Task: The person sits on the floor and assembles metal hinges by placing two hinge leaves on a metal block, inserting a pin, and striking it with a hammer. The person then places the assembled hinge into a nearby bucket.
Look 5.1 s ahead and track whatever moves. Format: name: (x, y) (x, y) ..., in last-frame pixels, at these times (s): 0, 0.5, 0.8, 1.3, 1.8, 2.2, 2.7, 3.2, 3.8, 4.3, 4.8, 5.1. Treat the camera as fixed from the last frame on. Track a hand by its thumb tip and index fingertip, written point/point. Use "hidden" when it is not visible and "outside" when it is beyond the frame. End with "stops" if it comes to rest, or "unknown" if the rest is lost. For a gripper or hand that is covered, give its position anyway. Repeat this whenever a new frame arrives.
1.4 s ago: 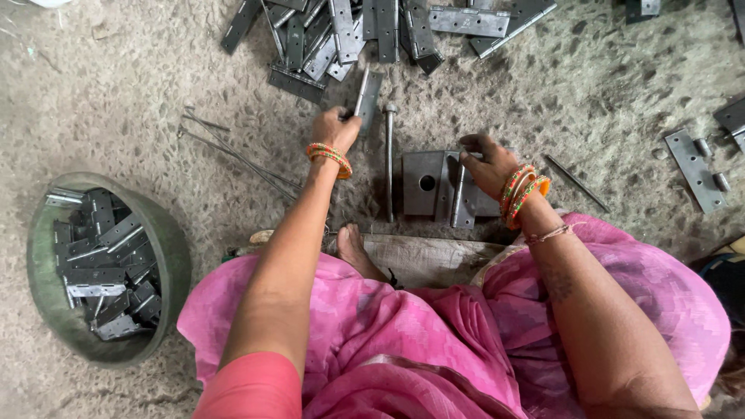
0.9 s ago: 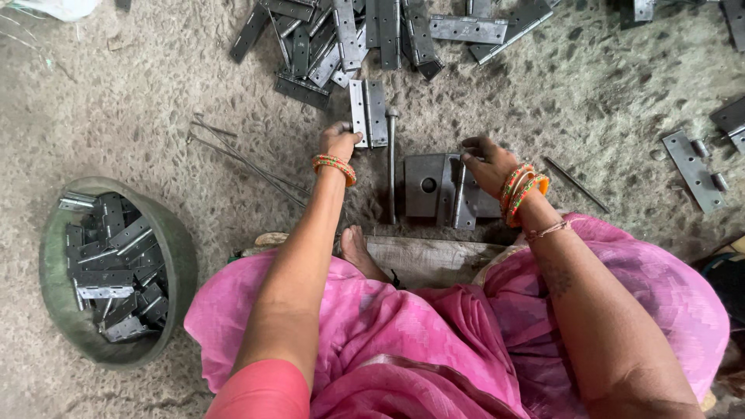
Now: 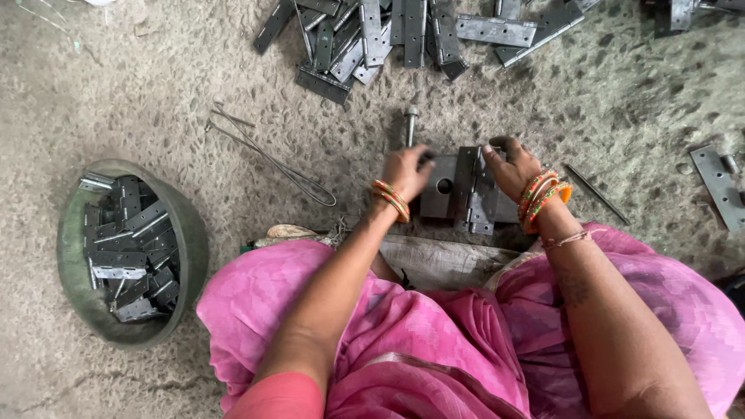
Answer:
dark steel butt hinge: (446, 31) (446, 31) (446, 31) (436, 75) (427, 126) (443, 147) (465, 180) stops
dark steel butt hinge: (449, 62) (449, 62) (449, 62) (449, 62) (449, 62) (449, 62) (449, 62) (449, 37) (428, 86) (370, 173) (420, 185) (421, 180)
left hand: (434, 160)/(433, 151) (426, 89)/(411, 78) (470, 46)/(439, 22) (433, 88)/(423, 80) (415, 126)/(418, 117) (426, 182)/(431, 155) (445, 160)/(439, 149) (466, 55)/(419, 60) (416, 108)/(406, 104) (379, 119)/(371, 106) (434, 131)/(431, 115) (429, 110)/(417, 101)
right hand: (485, 150)/(496, 143) (490, 150)/(498, 142) (490, 149)/(498, 142) (487, 147)/(497, 138) (488, 141)/(495, 134) (487, 139)/(492, 134) (482, 141)/(491, 134) (483, 145)/(493, 135) (487, 137)/(496, 128) (514, 136)/(520, 126) (531, 149)/(535, 138) (514, 156)/(516, 141)

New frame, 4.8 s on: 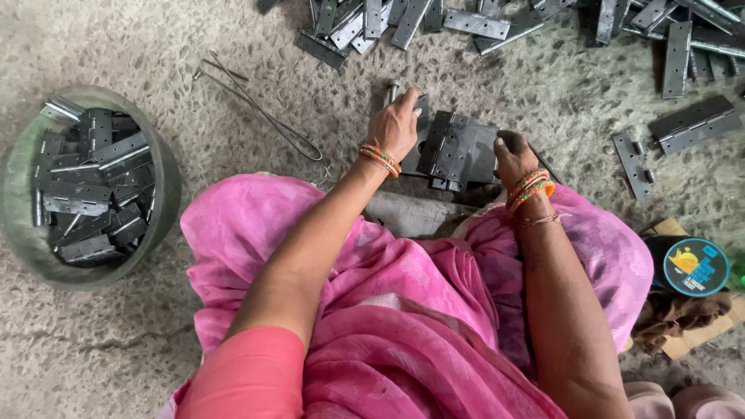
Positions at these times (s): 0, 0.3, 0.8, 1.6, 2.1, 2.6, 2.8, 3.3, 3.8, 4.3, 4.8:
dark steel butt hinge: (417, 116) (413, 104) (413, 103) (513, 145) (519, 142) (513, 142) (512, 141) (510, 143) (508, 140) (508, 141) (519, 142)
long steel bolt hammer: (390, 99) (390, 99) (390, 99) (390, 99) (394, 120) (392, 131) (434, 101) (491, 139) (486, 141) (507, 117) (375, 122)
left hand: (418, 106)/(418, 90) (417, 84)/(407, 74) (417, 81)/(410, 67) (491, 118)/(495, 98) (398, 152)/(394, 131) (409, 133)/(403, 144) (429, 123)/(424, 122) (473, 158)/(470, 145) (473, 158)/(475, 135) (475, 155)/(477, 127) (388, 129)/(386, 129)
right hand: (496, 138)/(499, 132) (482, 141)/(484, 131) (496, 142)/(496, 133) (504, 139)/(512, 124) (514, 129)/(520, 112) (506, 138)/(509, 122) (505, 137)/(508, 122) (498, 140)/(499, 125) (500, 138)/(503, 125) (499, 136)/(503, 124) (529, 124)/(533, 116)

